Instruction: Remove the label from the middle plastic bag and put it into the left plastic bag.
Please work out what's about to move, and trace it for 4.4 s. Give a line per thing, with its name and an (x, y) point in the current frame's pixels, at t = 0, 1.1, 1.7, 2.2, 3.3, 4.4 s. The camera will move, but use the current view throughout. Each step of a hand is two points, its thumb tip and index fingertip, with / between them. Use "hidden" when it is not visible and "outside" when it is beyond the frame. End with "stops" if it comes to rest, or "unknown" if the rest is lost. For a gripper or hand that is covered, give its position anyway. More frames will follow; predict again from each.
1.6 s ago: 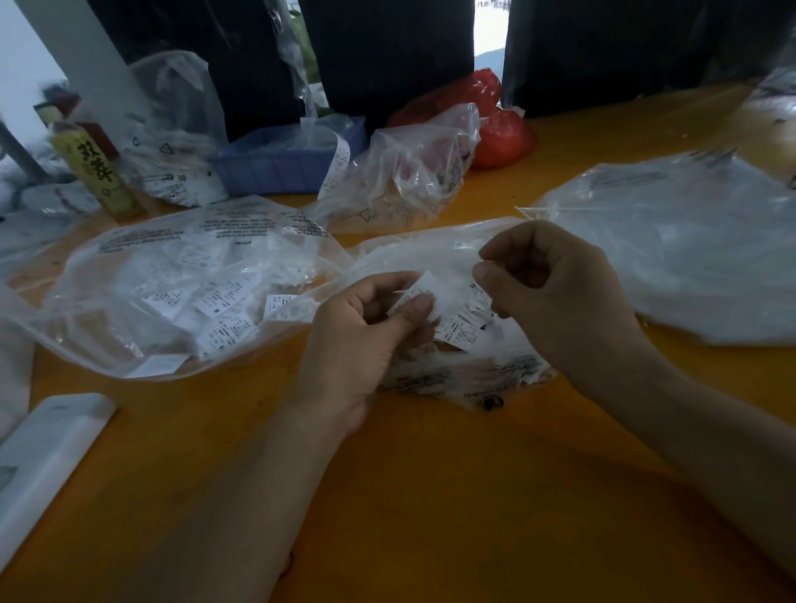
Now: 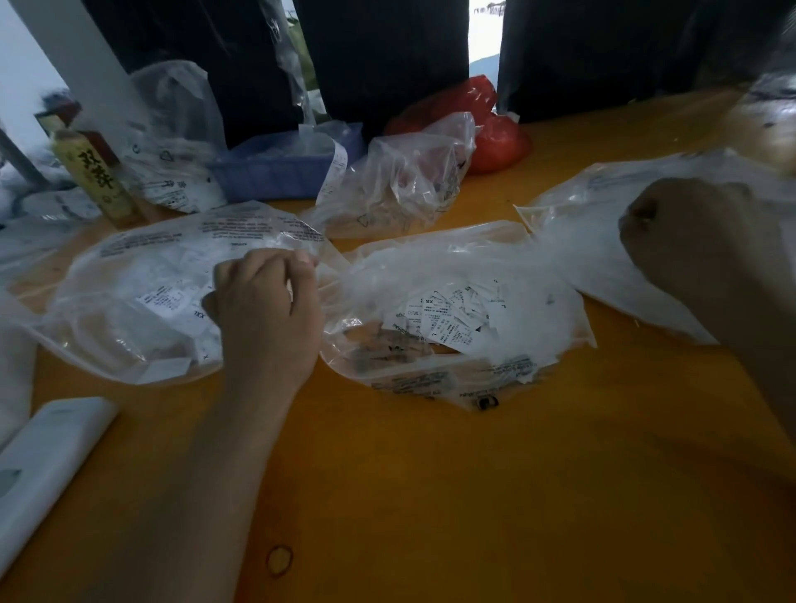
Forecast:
white printed label: hidden hidden hidden (474, 317) (484, 253) (466, 281)
small clear plastic sleeve: hidden (437, 299) (441, 303) (409, 303) (428, 300) (434, 304)

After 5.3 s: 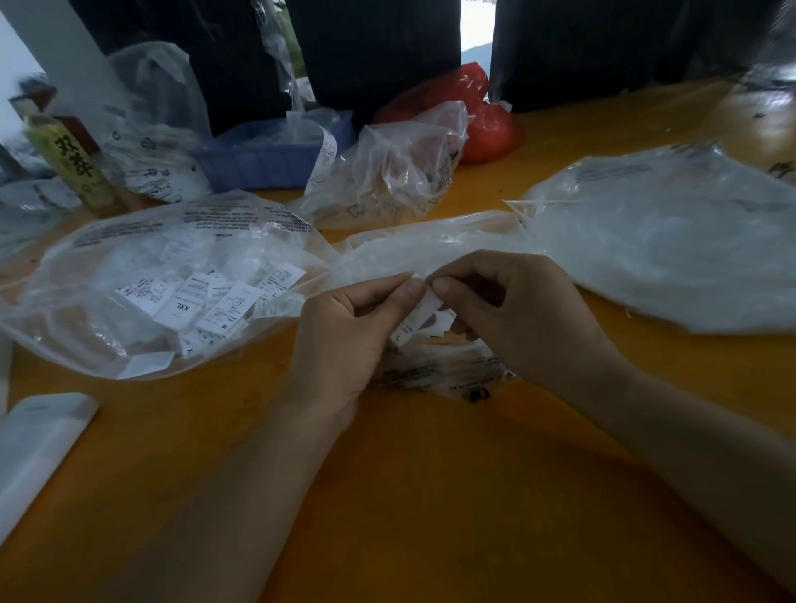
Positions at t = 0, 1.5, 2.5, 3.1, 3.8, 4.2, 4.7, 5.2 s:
white printed label: (417, 315) hidden (155, 288) stops
white printed label: hidden hidden hidden hidden (432, 307) (439, 269) (448, 267) (472, 262)
small clear plastic sleeve: (417, 315) hidden (155, 285) (155, 285) hidden hidden hidden hidden
small clear plastic sleeve: hidden hidden (440, 281) (432, 295) (395, 296) (399, 294) (407, 294) (410, 293)
left hand: (421, 282)/(421, 273) (236, 272)/(194, 278) (423, 261)/(432, 262) (410, 274)/(415, 279) (384, 283)/(372, 273) (390, 278)/(393, 269) (397, 280)/(403, 274) (399, 282)/(410, 276)
right hand: (441, 282)/(430, 277) (665, 253)/(653, 253) (457, 268)/(454, 256) (449, 267)/(457, 290) (414, 334)/(413, 291) (440, 271)/(436, 262) (452, 273)/(446, 256) (485, 253)/(467, 255)

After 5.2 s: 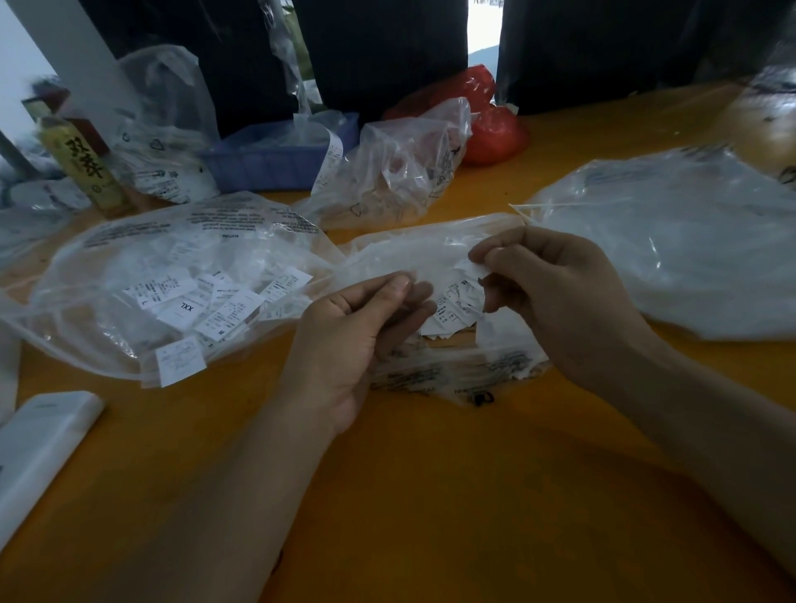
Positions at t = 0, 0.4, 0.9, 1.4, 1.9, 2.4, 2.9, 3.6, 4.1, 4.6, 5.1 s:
white printed label: (478, 265) (469, 246) (461, 265) (453, 286) (433, 282) (431, 288) (429, 305) (430, 313) (330, 305) (246, 299) (176, 294)
small clear plastic sleeve: (415, 296) (415, 295) (418, 299) (422, 301) (425, 294) (427, 295) (429, 305) (429, 313) (334, 304) (247, 296) (168, 289)
left hand: (404, 285)/(416, 279) (403, 285)/(420, 281) (405, 288)/(425, 285) (415, 284)/(426, 281) (420, 284)/(423, 270) (417, 282)/(423, 271) (423, 287)/(427, 270) (405, 306)/(430, 296) (231, 305)/(211, 292) (258, 284)/(248, 284) (406, 279)/(416, 290)
right hand: (491, 256)/(473, 258) (478, 256)/(481, 256) (478, 249)/(479, 250) (472, 268)/(464, 266) (464, 269)/(462, 259) (458, 279)/(461, 272) (440, 295)/(444, 294) (450, 293)/(455, 282) (445, 298)/(446, 302) (691, 247)/(668, 208) (685, 249)/(656, 263)

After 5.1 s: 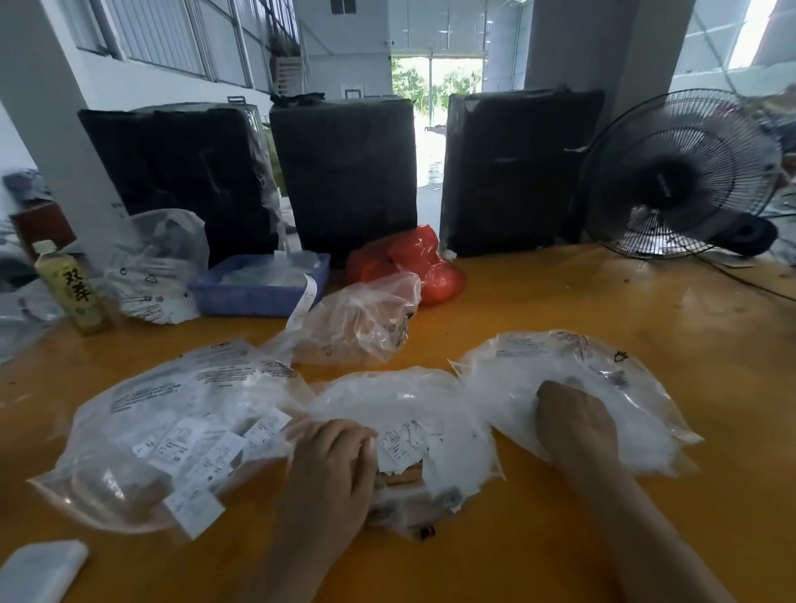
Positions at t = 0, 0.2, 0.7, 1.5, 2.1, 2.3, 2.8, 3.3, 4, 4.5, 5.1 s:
white printed label: hidden hidden hidden hidden hidden hidden hidden hidden (401, 450) (414, 413) (436, 418)
small clear plastic sleeve: hidden hidden hidden (380, 438) (360, 423) (362, 432) (365, 435) (360, 434) (363, 434) (359, 430) (380, 443)
left hand: (369, 435)/(376, 437) (376, 445)/(383, 443) (390, 416)/(398, 416) (374, 421)/(387, 423) (351, 416)/(362, 408) (357, 425)/(362, 415) (362, 426)/(363, 421) (357, 425)/(362, 423) (360, 426)/(365, 422) (366, 429)/(364, 422) (378, 431)/(382, 422)
right hand: (562, 405)/(546, 412) (558, 390)/(551, 416) (498, 385)/(497, 376) (525, 385)/(522, 381) (425, 429)/(419, 426) (381, 454)/(383, 422) (387, 456)/(395, 424) (394, 450)/(412, 414) (393, 452)/(392, 433) (406, 413)/(404, 438) (425, 418)/(435, 426)

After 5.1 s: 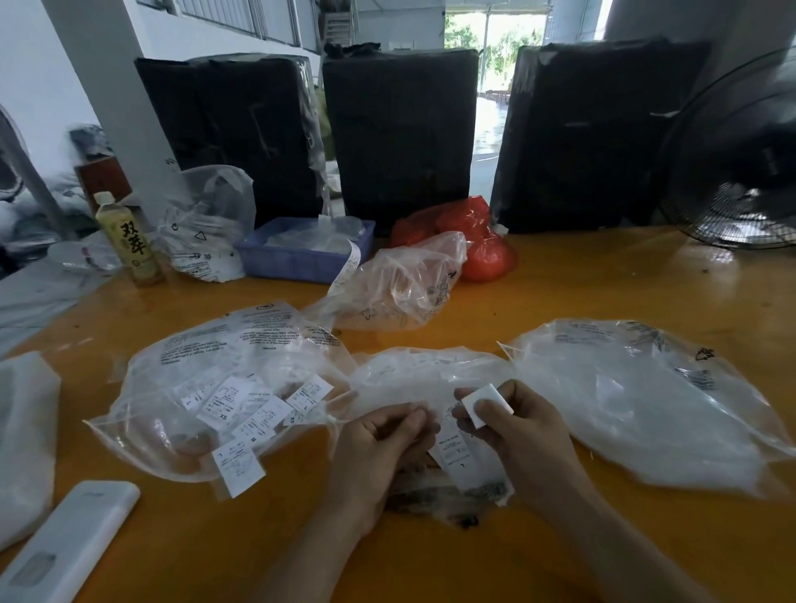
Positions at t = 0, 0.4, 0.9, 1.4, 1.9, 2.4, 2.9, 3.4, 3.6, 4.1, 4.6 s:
white printed label: (486, 404) (466, 376) (471, 388) (457, 413) (450, 432) (437, 444) hidden hidden hidden (238, 397) (238, 397)
small clear plastic sleeve: (425, 424) (425, 423) (428, 426) (434, 425) (445, 434) (437, 444) hidden hidden hidden (238, 397) (238, 397)
left hand: (424, 412)/(428, 402) (421, 408)/(426, 403) (425, 415)/(430, 405) (430, 413)/(433, 406) (439, 423)/(439, 411) (433, 415)/(436, 401) (311, 395)/(324, 390) (264, 393)/(256, 383) (254, 391)/(253, 396) (341, 382)/(347, 398) (454, 428)/(443, 400)
right hand: (474, 403)/(484, 412) (480, 386)/(467, 396) (481, 387)/(482, 389) (477, 403)/(470, 398) (467, 409)/(464, 398) (454, 420)/(451, 415) (480, 395)/(470, 391) (517, 370)/(514, 387) (602, 367)/(606, 398) (625, 380)/(618, 405) (456, 406)/(460, 415)

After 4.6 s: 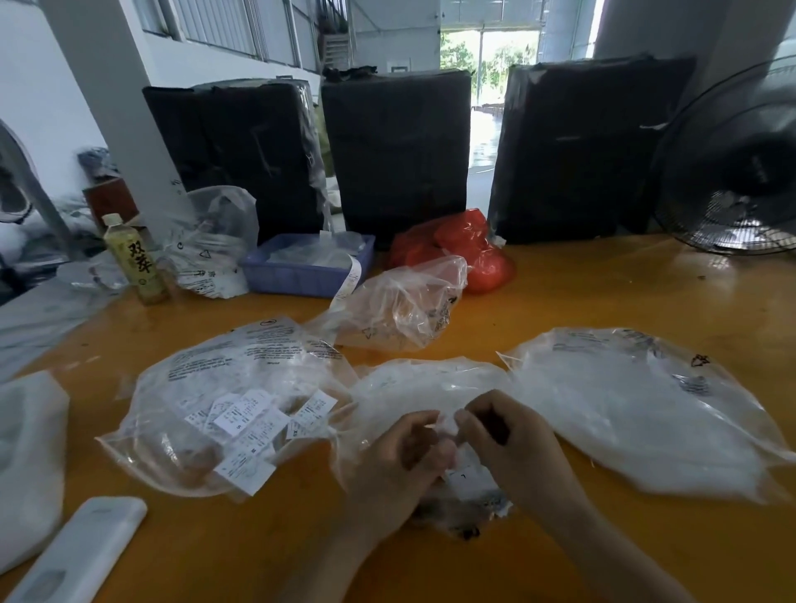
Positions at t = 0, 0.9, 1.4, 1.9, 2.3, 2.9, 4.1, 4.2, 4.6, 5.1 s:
white printed label: hidden hidden hidden hidden (464, 438) (481, 400) (455, 428) (456, 426) (450, 437) (446, 441)
small clear plastic sleeve: (446, 429) (439, 438) (417, 428) (406, 429) (426, 436) (440, 447) stops
left hand: (454, 438)/(443, 411) (427, 425)/(432, 424) (416, 416)/(416, 420) (411, 421)/(412, 417) (421, 429)/(423, 421) (436, 443)/(437, 430) (434, 439)/(438, 431) (432, 439)/(438, 430) (431, 434)/(434, 431) (428, 437)/(429, 433)
right hand: (456, 416)/(460, 425) (451, 425)/(451, 427) (434, 444)/(442, 452) (439, 455)/(459, 437) (458, 443)/(468, 447) (483, 407)/(488, 402) (471, 418)/(466, 412) (472, 418)/(467, 411) (467, 428)/(461, 421) (459, 434)/(454, 431)

